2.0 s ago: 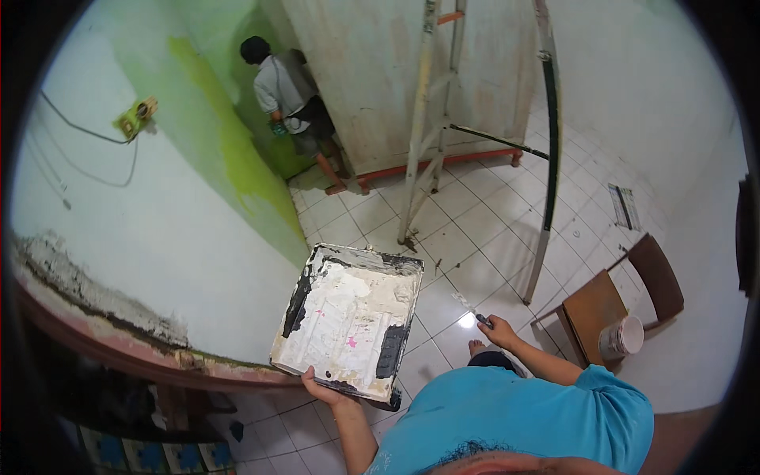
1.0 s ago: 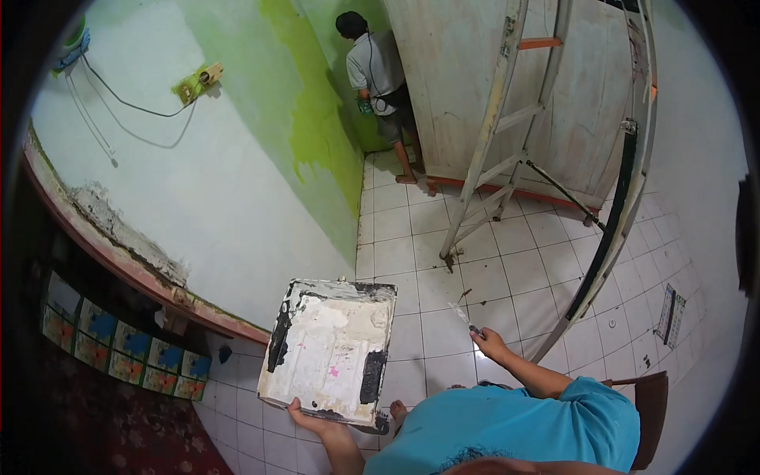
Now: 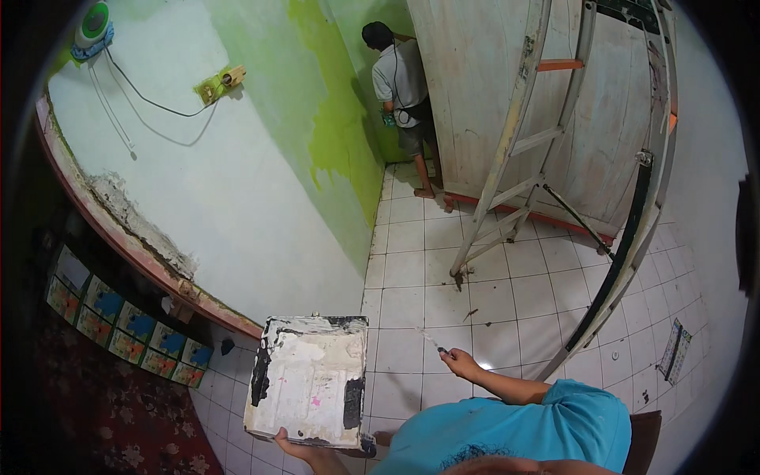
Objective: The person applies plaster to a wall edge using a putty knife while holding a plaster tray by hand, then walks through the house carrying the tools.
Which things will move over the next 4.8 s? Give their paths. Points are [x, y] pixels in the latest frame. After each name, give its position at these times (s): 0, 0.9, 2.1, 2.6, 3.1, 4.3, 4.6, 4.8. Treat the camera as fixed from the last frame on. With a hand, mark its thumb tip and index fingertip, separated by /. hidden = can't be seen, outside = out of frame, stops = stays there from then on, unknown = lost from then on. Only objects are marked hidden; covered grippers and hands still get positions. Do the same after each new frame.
plaster-covered black paint tray: [309, 380] [302, 317] [276, 278] [304, 259] [344, 299] [335, 364] [333, 360] [329, 362]
putty knife with black handle: [436, 346] [429, 307] [337, 265] [381, 223] [400, 234] [402, 260] [406, 263] [403, 266]
left hand: [278, 431]/[278, 405] [265, 351]/[275, 333] [251, 308]/[262, 296] [286, 306]/[289, 287] [362, 351]/[345, 334] [367, 409]/[341, 406] [362, 403]/[337, 400] [357, 403]/[336, 402]
right hand: [439, 353]/[448, 360] [427, 320]/[436, 326] [323, 286]/[333, 287] [362, 259]/[373, 253] [398, 273]/[403, 268] [409, 265]/[421, 275] [415, 265]/[420, 277] [410, 267]/[412, 278]

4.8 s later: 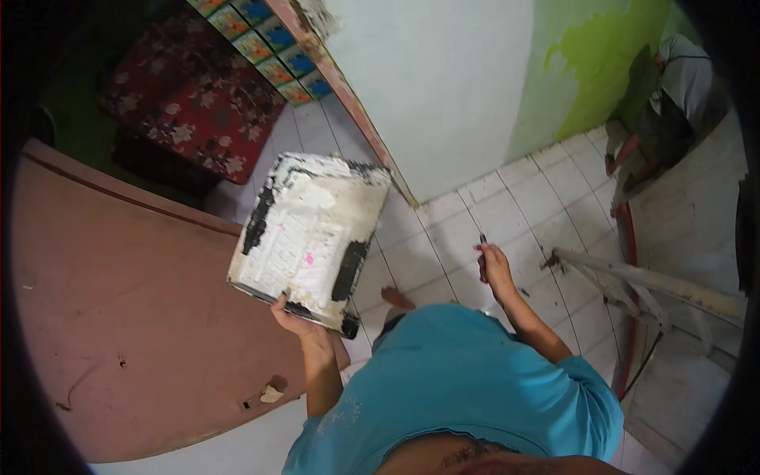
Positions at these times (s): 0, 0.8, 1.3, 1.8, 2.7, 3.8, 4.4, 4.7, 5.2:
plaster-covered black paint tray: [310, 237] [286, 241] [275, 244] [255, 241] [209, 179] [244, 77] [255, 40] [270, 30] [302, 6]
putty knife with black handle: [482, 233] [456, 222] [438, 228] [422, 236] [272, 162] [288, 74] [281, 51] [296, 42] [326, 18]
left hand: [280, 297]/[280, 270] [261, 292]/[265, 273] [253, 288]/[253, 273] [237, 277]/[242, 265] [194, 205]/[202, 199] [223, 89]/[229, 90] [236, 49]/[245, 47] [249, 37]/[255, 38] [279, 11]/[282, 12]
right hand: [484, 243]/[474, 250] [458, 234]/[456, 240] [437, 239]/[441, 245] [421, 245]/[428, 249] [271, 171]/[277, 172] [285, 77]/[291, 78] [276, 53]/[281, 57] [292, 43]/[296, 47] [321, 19]/[324, 24]

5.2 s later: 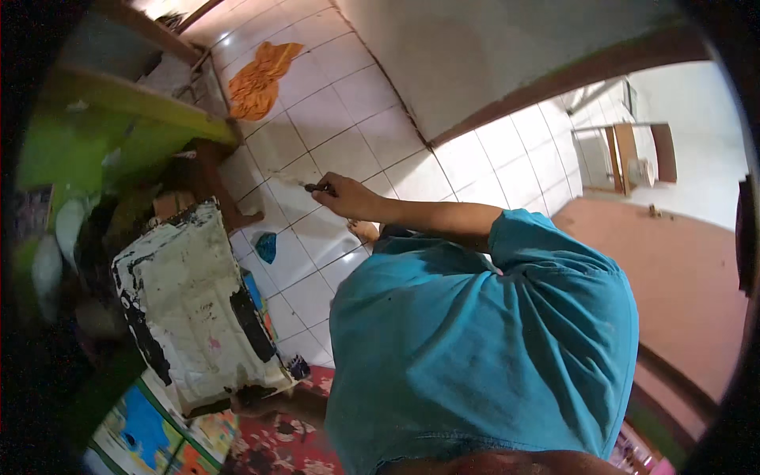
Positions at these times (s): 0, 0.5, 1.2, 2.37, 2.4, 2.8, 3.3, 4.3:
plaster-covered black paint tray: [197, 311] [191, 139] [135, 116] [134, 127] [135, 130] [149, 120] [183, 124] [277, 207]
putty knife with black handle: [303, 185] [376, 132] [254, 183] [199, 205] [196, 206] [177, 171] [202, 158] [322, 281]
left hand: [232, 392]/[227, 383] [154, 226]/[155, 221] [106, 165]/[121, 148] [109, 166]/[123, 153] [109, 166]/[124, 153] [116, 159]/[135, 146] [136, 155]/[159, 140] [208, 181]/[250, 173]
right hand: [316, 198]/[325, 193] [376, 148]/[383, 153] [248, 198]/[263, 202] [191, 237]/[208, 227] [188, 235]/[206, 226] [174, 205]/[188, 201] [201, 189]/[218, 178] [233, 276]/[269, 263]

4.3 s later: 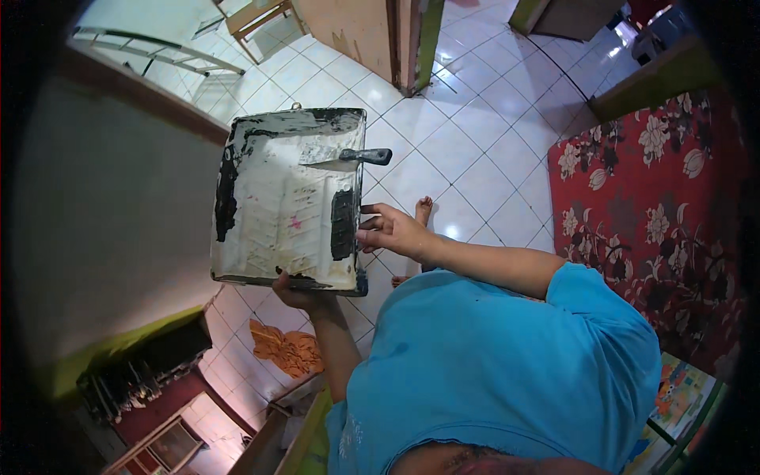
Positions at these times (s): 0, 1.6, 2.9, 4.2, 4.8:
plaster-covered black paint tray: [290, 202] [541, 14] outside outside outside
putty knife with black handle: [347, 156] [572, 18] outside outside outside
left hand: [280, 276]/[282, 246] [481, 6]/[478, 26] outside unknown
right hand: [358, 239]/[355, 215] [563, 41]/[561, 42] outside [603, 0]/[605, 5] unknown

